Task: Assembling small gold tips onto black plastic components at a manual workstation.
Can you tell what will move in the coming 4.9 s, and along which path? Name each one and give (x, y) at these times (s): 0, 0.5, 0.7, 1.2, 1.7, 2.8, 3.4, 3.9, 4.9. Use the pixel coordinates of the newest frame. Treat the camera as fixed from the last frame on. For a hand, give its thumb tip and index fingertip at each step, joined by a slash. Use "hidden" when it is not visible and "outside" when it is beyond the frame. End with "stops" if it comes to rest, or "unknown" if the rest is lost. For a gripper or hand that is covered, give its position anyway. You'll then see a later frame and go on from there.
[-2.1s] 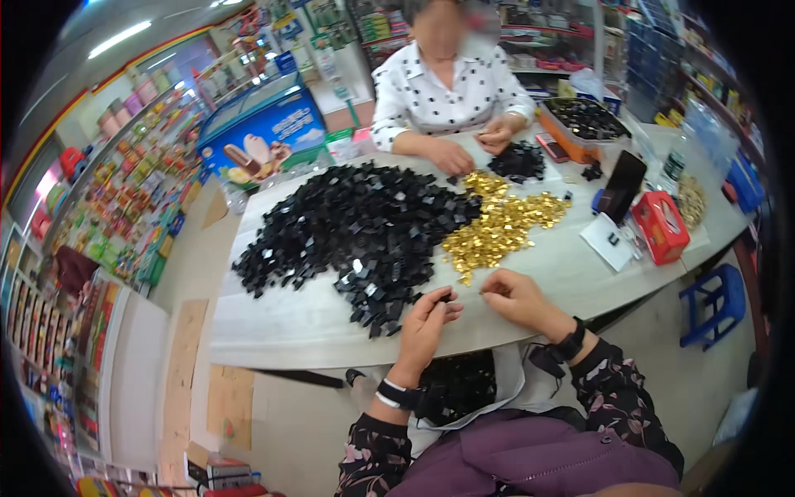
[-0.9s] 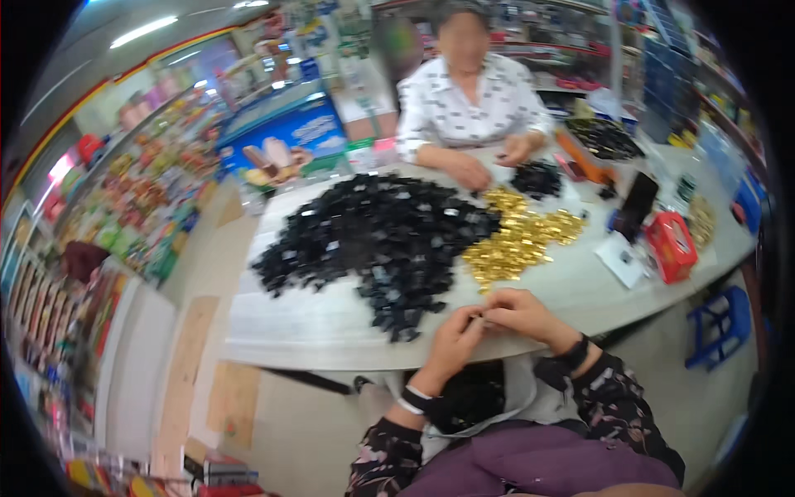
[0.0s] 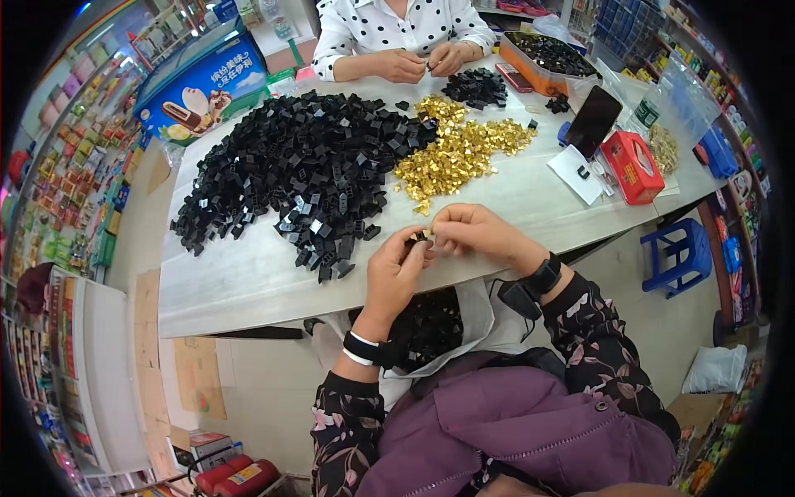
handful of black plastic components: (416, 240) (409, 234) (404, 233) (415, 234) (425, 240) (399, 236) (417, 239) (425, 244) (407, 240)
small gold tip: (427, 232) (418, 227) (411, 226) hidden hidden hidden hidden hidden hidden
left hand: (421, 246)/(424, 231) (412, 239)/(415, 224) (407, 236)/(411, 223) (419, 241)/(419, 226) (423, 246)/(425, 231) (398, 242)/(393, 225) (427, 245)/(423, 230) (430, 252)/(429, 233) (422, 239)/(411, 223)
right hand: (437, 230)/(436, 237) (427, 215)/(427, 208) (432, 218)/(431, 213) (431, 223)/(433, 222) (433, 234)/(437, 241) (438, 227)/(439, 225) (435, 224)/(431, 228) (438, 240)/(440, 246) (437, 221)/(445, 222)

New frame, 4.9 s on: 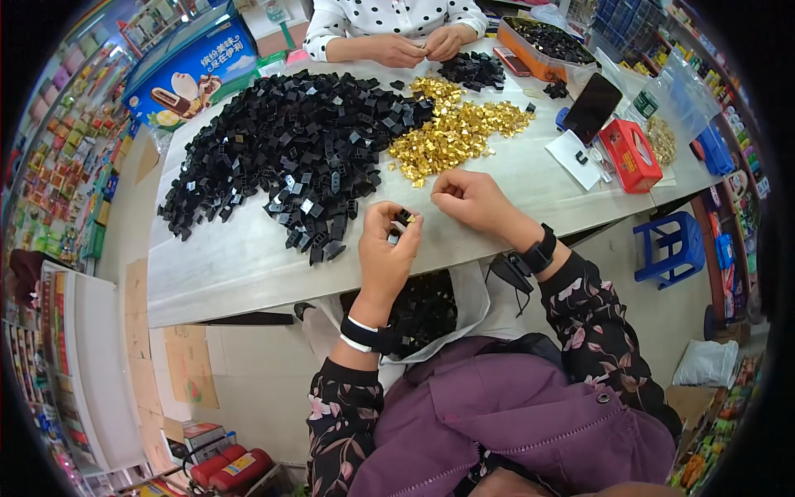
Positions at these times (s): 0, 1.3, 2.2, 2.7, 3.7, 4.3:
handful of black plastic components: (401, 220) (391, 211) (361, 178) (404, 202) (408, 204) (420, 215)
left hand: (417, 219)/(405, 203) (399, 216)/(401, 203) (357, 186)/(355, 172) (406, 204)/(400, 194) (415, 211)/(411, 196) (424, 219)/(424, 202)
right hand: (432, 202)/(440, 202) (419, 190)/(420, 190) (422, 182)/(424, 179) (417, 189)/(413, 191) (427, 190)/(422, 183) (431, 207)/(436, 214)

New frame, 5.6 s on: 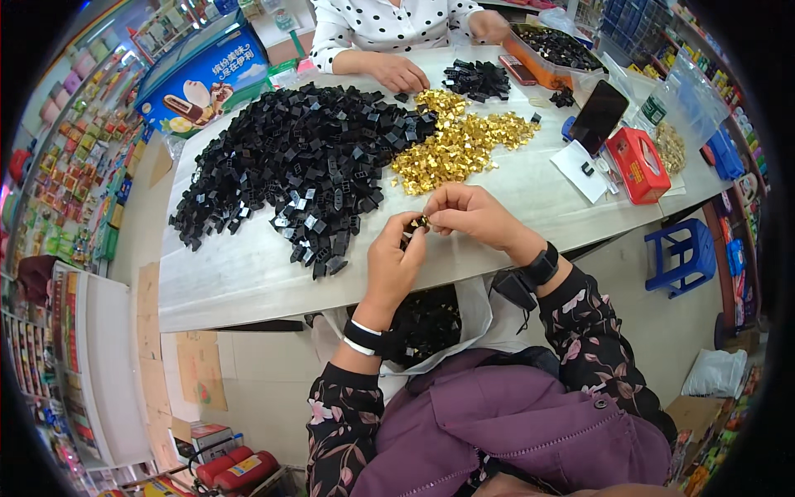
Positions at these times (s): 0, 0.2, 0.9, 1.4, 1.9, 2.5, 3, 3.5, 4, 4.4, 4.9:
handful of black plastic components: (415, 226) (415, 227) (401, 220) (382, 230) (384, 218) (385, 205) (400, 220) (402, 220) (407, 223) (412, 227) (386, 223)
left hand: (420, 231)/(419, 214) (421, 234)/(421, 217) (408, 224)/(410, 207) (378, 210)/(386, 205) (375, 203)/(363, 192) (384, 211)/(375, 201) (416, 220)/(411, 211) (414, 223)/(409, 208) (419, 225)/(417, 210) (420, 228)/(418, 212) (405, 215)/(397, 209)
right hand: (433, 216)/(429, 214) (432, 219)/(431, 221) (423, 203)/(424, 204) (425, 199)/(425, 196) (426, 194)/(427, 191) (431, 189)/(422, 180) (419, 209)/(407, 199) (423, 212)/(417, 204) (424, 209)/(424, 211) (425, 217)/(430, 223) (424, 206)/(425, 199)

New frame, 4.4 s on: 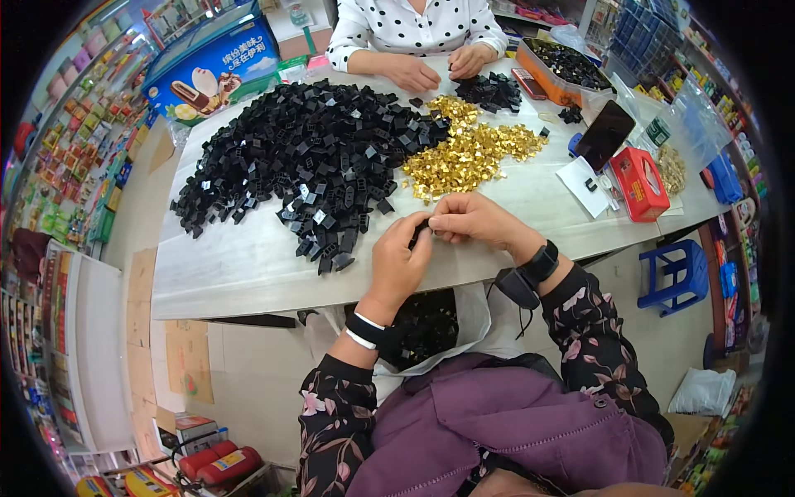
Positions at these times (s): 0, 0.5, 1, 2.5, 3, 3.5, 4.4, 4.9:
handful of black plastic components: (420, 230) (394, 224) (405, 222) (406, 222) (410, 227) (410, 225) (413, 226) (362, 226)
left hand: (428, 232)/(426, 216) (414, 218)/(406, 211) (418, 223)/(414, 210) (417, 225)/(417, 213) (421, 228)/(418, 214) (420, 226)/(419, 213) (422, 227)/(422, 212) (360, 203)/(362, 198)
right hand: (433, 221)/(438, 228) (432, 210)/(433, 203) (439, 212)/(441, 207) (428, 197)/(427, 203) (430, 208)/(434, 218) (430, 207)/(439, 217) (430, 213)/(436, 222) (435, 205)/(435, 210)

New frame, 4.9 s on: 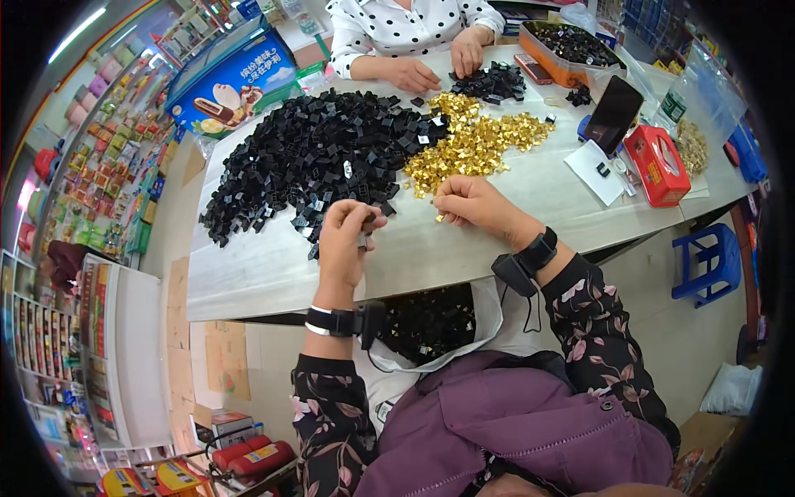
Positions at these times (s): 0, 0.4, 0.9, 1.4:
handful of black plastic components: (366, 229) (389, 220) (418, 209) (418, 211)
left hand: (362, 207)/(365, 201) (381, 213)/(384, 207) (419, 208)/(421, 200) (417, 212)/(417, 199)

